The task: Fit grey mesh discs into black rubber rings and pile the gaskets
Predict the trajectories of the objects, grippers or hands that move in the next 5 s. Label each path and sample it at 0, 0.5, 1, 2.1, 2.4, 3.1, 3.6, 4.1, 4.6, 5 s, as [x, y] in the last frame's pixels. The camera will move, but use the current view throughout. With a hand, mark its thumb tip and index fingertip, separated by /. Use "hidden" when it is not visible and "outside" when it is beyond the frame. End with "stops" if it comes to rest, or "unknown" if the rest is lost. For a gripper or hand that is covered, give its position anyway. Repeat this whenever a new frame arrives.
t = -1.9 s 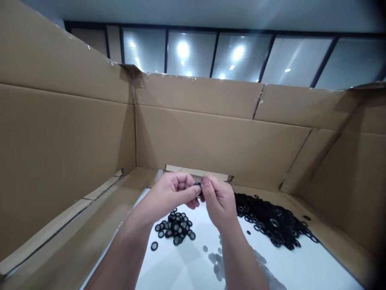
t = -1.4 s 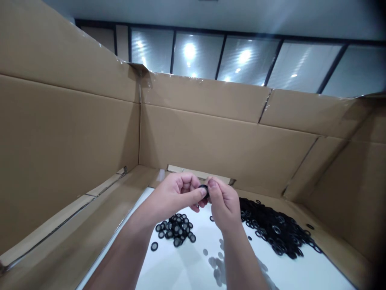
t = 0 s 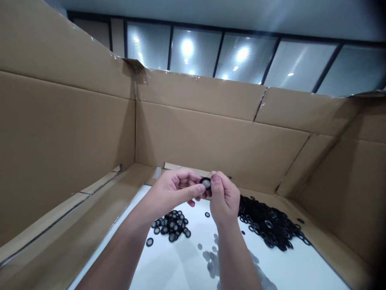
black rubber ring with grey mesh: [206, 184] [201, 179] [200, 178] [201, 173] [194, 185] [200, 176] [201, 176] [196, 178] stops
left hand: [207, 186]/[204, 187] [202, 179]/[200, 182] [198, 173]/[193, 193] [196, 170]/[190, 186] [195, 176]/[190, 195] [197, 174]/[189, 191] [204, 176]/[201, 180] [200, 178]/[198, 180] stops
right hand: [213, 176]/[209, 194] [208, 174]/[205, 192] [206, 173]/[203, 192] [206, 173]/[197, 185] [200, 178]/[199, 195] [204, 175]/[200, 190] [210, 173]/[204, 186] [200, 183]/[193, 172] [196, 184]/[197, 164] [196, 182]/[194, 160]

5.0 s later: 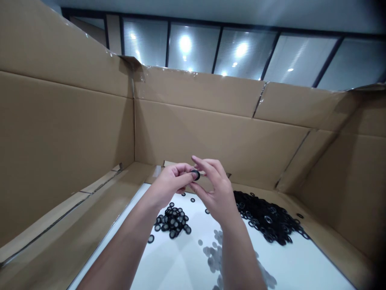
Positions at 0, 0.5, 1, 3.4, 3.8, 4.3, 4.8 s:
black rubber ring with grey mesh: [195, 175] [191, 171] [178, 210] hidden hidden hidden hidden
black rubber ring: hidden hidden [256, 221] [212, 190] [212, 178] [214, 181] [216, 183]
left hand: [201, 174]/[196, 178] [196, 171]/[191, 175] [180, 210]/[178, 207] [208, 192]/[203, 200] [207, 181]/[210, 187] [206, 186]/[209, 191] [208, 188]/[212, 192]
right hand: [194, 179]/[192, 157] [193, 181]/[199, 154] [256, 221]/[253, 217] [233, 261]/[227, 259] [226, 181]/[230, 170] [221, 183]/[225, 168] [223, 182]/[227, 169]

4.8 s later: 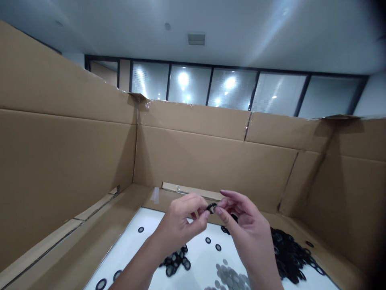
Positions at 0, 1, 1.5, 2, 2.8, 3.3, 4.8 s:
black rubber ring: [212, 208] [212, 211] [211, 211] [212, 211] [207, 209] [205, 207] [204, 209]
grey mesh disc: [213, 209] [214, 211] [211, 212] [212, 212] [207, 210] [206, 208] [204, 209]
left hand: [205, 214]/[208, 218] [208, 215]/[210, 222] [211, 212]/[207, 218] [211, 212]/[203, 221] [208, 212]/[199, 213] [208, 206]/[206, 207] [208, 210]/[203, 216]
right hand: [218, 207]/[221, 193] [216, 209]/[216, 199] [214, 208]/[213, 196] [213, 206]/[211, 195] [212, 206]/[207, 198] [211, 203]/[210, 198] [209, 208]/[202, 199]

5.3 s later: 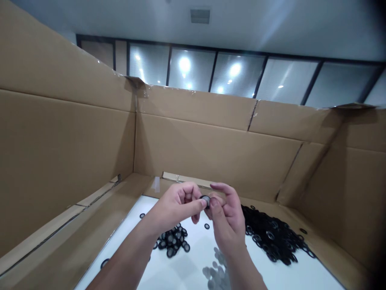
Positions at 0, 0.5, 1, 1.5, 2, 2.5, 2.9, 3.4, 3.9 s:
black rubber ring: [205, 201] [207, 202] [214, 208] [202, 215] [210, 200] [211, 204] [212, 208] stops
grey mesh disc: [206, 201] [207, 203] [215, 208] [202, 215] [210, 200] [211, 204] [212, 208] stops
left hand: [209, 201]/[196, 205] [209, 202]/[197, 207] [218, 208]/[204, 211] [208, 218]/[195, 217] [212, 197]/[210, 204] [218, 203]/[211, 210] [217, 207]/[211, 213] [217, 208]/[205, 213] [215, 207]/[209, 213]
right hand: [215, 198]/[212, 187] [215, 199]/[211, 192] [227, 205]/[230, 209] [208, 206]/[201, 202] [218, 198]/[213, 190] [218, 198]/[211, 193] [222, 198]/[217, 198] [223, 201]/[223, 204] [223, 198]/[225, 204]

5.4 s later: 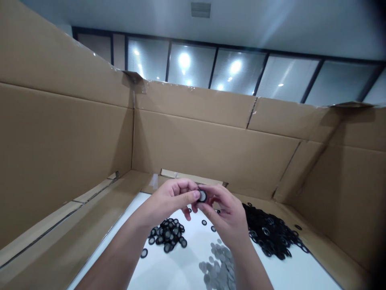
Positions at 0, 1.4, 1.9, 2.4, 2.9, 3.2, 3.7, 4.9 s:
black rubber ring: [201, 196] [206, 204] [207, 193] [203, 197] [205, 192] [201, 200] [201, 203] [199, 206]
grey mesh disc: [202, 196] [207, 204] [207, 193] [203, 197] [205, 192] [201, 200] [201, 203] [199, 206]
left hand: [203, 194]/[198, 202] [210, 201]/[200, 206] [204, 188]/[204, 202] [204, 196]/[202, 203] [207, 193]/[203, 196] [209, 204]/[199, 204] [207, 205]/[193, 205] [206, 207]/[193, 208]
right hand: [198, 201]/[196, 190] [215, 197]/[211, 218] [212, 190]/[210, 205] [206, 193]/[208, 207] [210, 190]/[207, 205] [207, 196]/[207, 214] [208, 198]/[206, 214] [207, 199]/[206, 219]

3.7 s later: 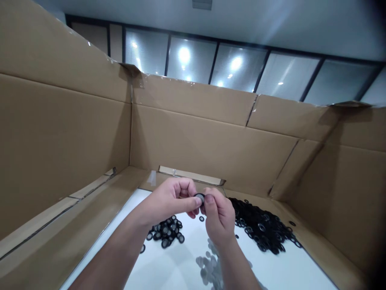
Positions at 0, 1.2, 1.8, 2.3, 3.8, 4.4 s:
left hand: [206, 202]/[192, 202] [205, 204]/[191, 205] [207, 211]/[197, 209] [208, 206]/[199, 207] [204, 193]/[196, 202] [204, 198]/[203, 201]
right hand: [207, 195]/[204, 211] [206, 196]/[204, 216] [205, 195]/[212, 215] [208, 194]/[210, 214] [199, 202]/[198, 188] [195, 199]/[200, 195]

